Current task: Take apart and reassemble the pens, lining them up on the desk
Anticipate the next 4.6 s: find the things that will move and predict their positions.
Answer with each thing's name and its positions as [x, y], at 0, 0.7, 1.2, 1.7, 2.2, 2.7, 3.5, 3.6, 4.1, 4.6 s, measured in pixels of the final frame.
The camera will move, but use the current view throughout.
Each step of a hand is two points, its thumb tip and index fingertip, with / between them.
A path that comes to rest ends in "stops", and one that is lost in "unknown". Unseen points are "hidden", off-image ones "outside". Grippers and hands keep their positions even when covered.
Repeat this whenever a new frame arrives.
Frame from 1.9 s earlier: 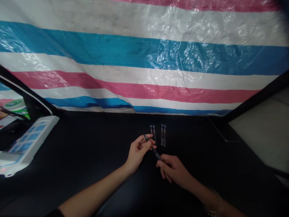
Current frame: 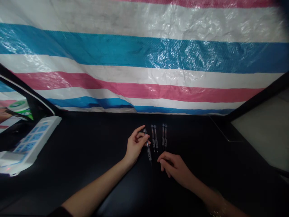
clear pen with grey grip: [148, 146] [146, 145] [149, 140] [150, 138] [150, 137] [148, 137] stops
clear pen with grey grip: [163, 136] [163, 136] [163, 136] [163, 136] [163, 136] [161, 137] [164, 137] [164, 137] [165, 141] [174, 141]
left hand: [149, 135]/[145, 127] [148, 134]/[144, 126] [148, 139]/[147, 128] [151, 153]/[156, 132] [153, 148]/[159, 136] [154, 148]/[157, 146] [166, 173]/[168, 176] [166, 173]/[169, 176] [167, 175]/[168, 180] [170, 164]/[169, 170]
right hand: [160, 160]/[158, 164] [160, 160]/[158, 164] [161, 159]/[159, 163] [171, 148]/[166, 147] [165, 151]/[158, 146] [164, 153]/[159, 151] [163, 155]/[159, 153] [163, 155]/[159, 153] [167, 156]/[159, 155] [191, 144]/[195, 142]

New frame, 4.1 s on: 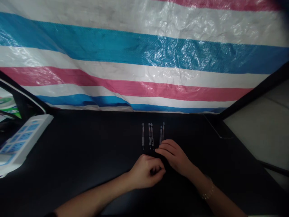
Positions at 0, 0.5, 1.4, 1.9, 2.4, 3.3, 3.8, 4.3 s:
clear pen with grey grip: [161, 138] [170, 138] [151, 161] [151, 161] [152, 155] [149, 156] [149, 154] [149, 153]
left hand: [163, 172]/[164, 175] [166, 161]/[165, 166] [138, 158]/[142, 173] [139, 162]/[141, 170] [136, 152]/[140, 168] [131, 152]/[137, 165] [131, 150]/[136, 164] [132, 148]/[137, 163]
right hand: [162, 153]/[155, 152] [186, 140]/[189, 139] [168, 160]/[164, 166] [168, 160]/[166, 167] [167, 160]/[164, 158] [170, 153]/[167, 165] [170, 155]/[167, 167] [169, 153]/[167, 153]

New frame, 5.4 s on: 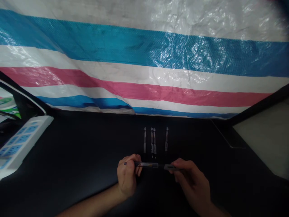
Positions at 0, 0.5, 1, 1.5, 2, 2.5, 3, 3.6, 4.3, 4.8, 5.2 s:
clear pen with grey grip: [151, 165] [152, 167] [151, 169] [152, 169] [150, 169] [151, 157] [145, 150] [144, 150] [144, 150] [143, 149] [141, 149]
left hand: [131, 157]/[136, 177] [134, 159]/[137, 178] [134, 160]/[136, 179] [135, 160]/[138, 178] [133, 160]/[137, 178] [152, 156]/[150, 147] [147, 144]/[142, 127] [144, 140]/[140, 128] [144, 141]/[141, 128] [143, 139]/[139, 127] [141, 138]/[139, 127]
right hand: [175, 171]/[174, 168] [174, 172]/[171, 169] [173, 175]/[170, 179] [172, 172]/[166, 170] [168, 172]/[169, 187] [161, 167]/[157, 177] [161, 165]/[154, 174] [159, 168]/[154, 176] stops

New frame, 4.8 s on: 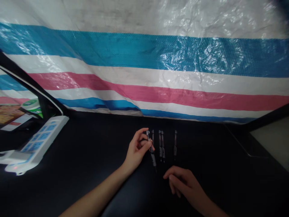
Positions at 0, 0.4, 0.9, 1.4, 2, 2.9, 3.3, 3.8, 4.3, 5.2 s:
clear pen with grey grip: [153, 144] [153, 144] [153, 144] [158, 145] stops
clear pen with grey grip: [152, 151] [150, 151] [150, 145] [155, 145] [155, 142] [153, 144] stops
clear pen with grey grip: [175, 145] [175, 145] [175, 145] [175, 145] [176, 144] [180, 166] [167, 168] [165, 170] [163, 172] [162, 171]
left hand: [152, 142]/[148, 129] [151, 140]/[147, 129] [145, 138]/[144, 129] [148, 146]/[152, 137] [154, 155]/[161, 150] [168, 167]/[174, 179] [152, 163]/[160, 179] [149, 164]/[157, 180] [147, 164]/[152, 182] [145, 165]/[152, 180]
right hand: [168, 174]/[164, 181] [168, 174]/[164, 180] [168, 175]/[164, 180] [168, 175]/[164, 180] [181, 161]/[169, 153] [204, 168]/[205, 171] [188, 165]/[181, 175] [184, 169]/[184, 187] [181, 178]/[178, 172] [188, 173]/[185, 189]

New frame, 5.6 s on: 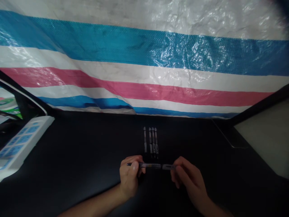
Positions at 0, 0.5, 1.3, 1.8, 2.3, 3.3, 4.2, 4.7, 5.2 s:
clear pen with grey grip: [153, 166] [153, 166] [152, 161] [153, 165] [152, 168] [151, 168] [153, 157] [141, 147] [142, 148]
left hand: [135, 160]/[145, 174] [136, 159]/[145, 174] [134, 154]/[143, 171] [136, 156]/[145, 174] [136, 157]/[144, 174] [135, 159]/[143, 175] [153, 156]/[153, 153] [143, 137]/[139, 124] [143, 138]/[141, 127]
right hand: [176, 165]/[174, 175] [176, 168]/[176, 170] [192, 168]/[196, 169] [175, 171]/[172, 170] [174, 174]/[169, 177] [168, 175]/[168, 182] [167, 164]/[165, 178] [167, 162]/[165, 177] [166, 163]/[164, 176]

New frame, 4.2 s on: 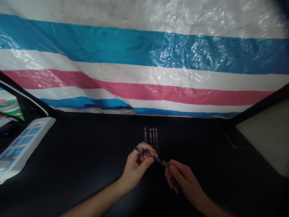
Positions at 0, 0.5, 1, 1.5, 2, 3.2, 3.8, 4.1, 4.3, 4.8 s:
clear pen with grey grip: [154, 157] [142, 147] [143, 149] [142, 147] [143, 148] [143, 149] [141, 145] stops
left hand: [153, 156]/[154, 153] [143, 137]/[139, 124] [144, 138]/[141, 127] [142, 137]/[138, 126] [144, 138]/[140, 127] [144, 138]/[140, 127] [142, 135]/[137, 124] [141, 136]/[138, 123] [144, 141]/[142, 126] [143, 165]/[151, 139]
right hand: [168, 164]/[166, 179] [168, 162]/[166, 177] [167, 163]/[165, 176] [165, 162]/[164, 175] [165, 161]/[164, 175] [166, 161]/[165, 174] [166, 160]/[164, 174] [166, 160]/[164, 173] [167, 158]/[165, 170] [168, 158]/[166, 161]

